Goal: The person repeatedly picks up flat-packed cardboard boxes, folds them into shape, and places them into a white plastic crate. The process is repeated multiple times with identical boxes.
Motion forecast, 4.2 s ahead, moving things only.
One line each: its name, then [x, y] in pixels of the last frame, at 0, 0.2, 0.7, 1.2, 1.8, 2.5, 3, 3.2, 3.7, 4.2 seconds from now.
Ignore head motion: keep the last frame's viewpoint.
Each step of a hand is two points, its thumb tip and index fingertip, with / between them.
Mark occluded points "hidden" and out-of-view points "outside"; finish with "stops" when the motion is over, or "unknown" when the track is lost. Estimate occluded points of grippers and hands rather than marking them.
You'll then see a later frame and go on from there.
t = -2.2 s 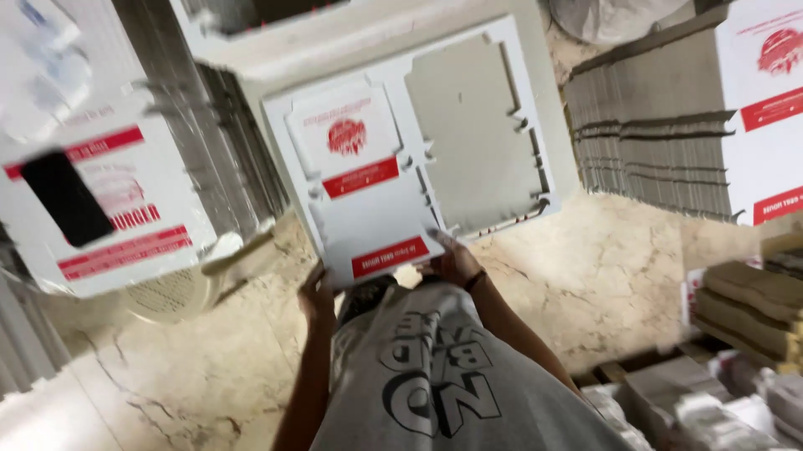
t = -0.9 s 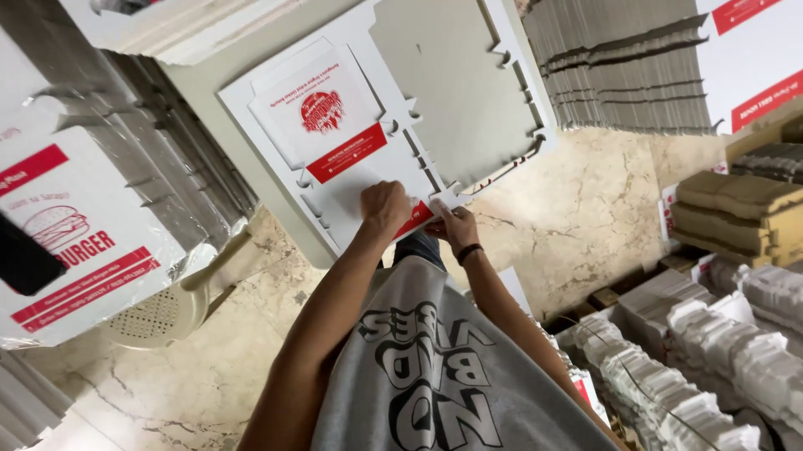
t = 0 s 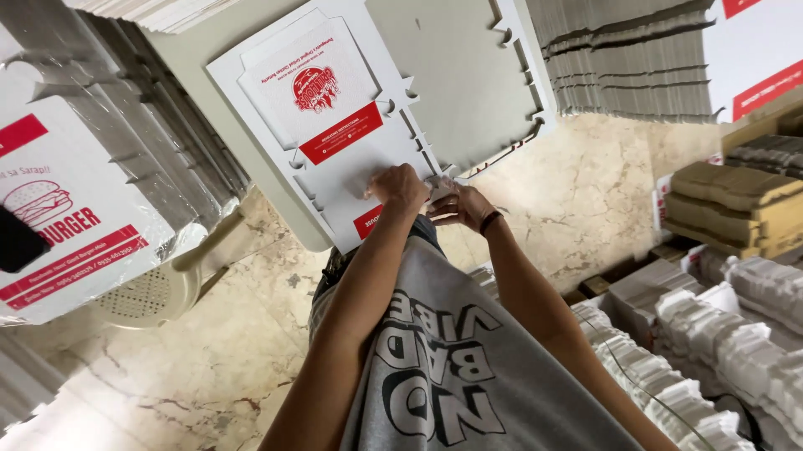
white die-cut cardboard offcut frames: [393, 93] [397, 98] [397, 91] [398, 102] [401, 108] [406, 114] [409, 106] [413, 107] [407, 114] [404, 106]
stack of red-and-white printed box blanks: [341, 133] [343, 136] [341, 135] [343, 135] [343, 135] [350, 142] stops
left hand: [414, 187]/[405, 190] [416, 188]/[408, 189] [407, 190]/[398, 189] [357, 227]/[348, 226] [347, 226]/[344, 228] [365, 231]/[362, 231] [366, 227]/[362, 225] [366, 225]/[362, 224] [369, 223]/[366, 222] [370, 230]/[365, 225]
right hand: [439, 183]/[436, 190] [437, 180]/[439, 191] [447, 190]/[443, 199] [365, 235]/[370, 244] [350, 252]/[354, 256] [360, 248]/[355, 262] [361, 240]/[358, 269] [362, 238]/[354, 265] [351, 241]/[352, 260] [356, 259]/[356, 262]

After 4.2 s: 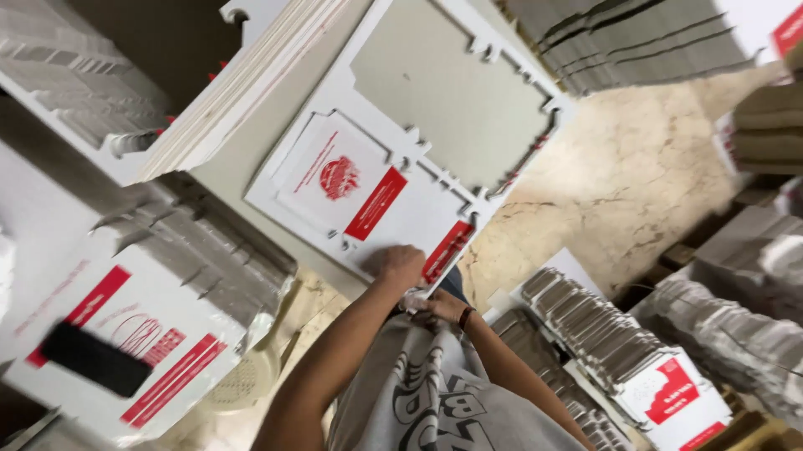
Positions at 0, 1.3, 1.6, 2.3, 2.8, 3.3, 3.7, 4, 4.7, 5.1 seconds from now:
white die-cut cardboard offcut frames: [419, 150] [411, 151] [413, 146] [409, 140] [410, 145] [410, 140] [412, 145] [414, 143] [441, 136] [446, 149]
left hand: [420, 277]/[415, 273] [359, 264]/[338, 234] [353, 254]/[338, 239] [346, 239]/[331, 232] [347, 241]/[336, 244] [346, 235]/[339, 235] [354, 266]/[338, 231] [351, 257]/[339, 232] [282, 335]/[264, 281] [361, 248]/[349, 218]
right hand: [415, 305]/[416, 307] [506, 57]/[493, 49] [497, 54]/[492, 38] [515, 49]/[484, 43] [508, 54]/[484, 47] [514, 47]/[486, 38] [513, 51]/[484, 48] [522, 44]/[491, 45] outside [567, 40]/[537, 41]

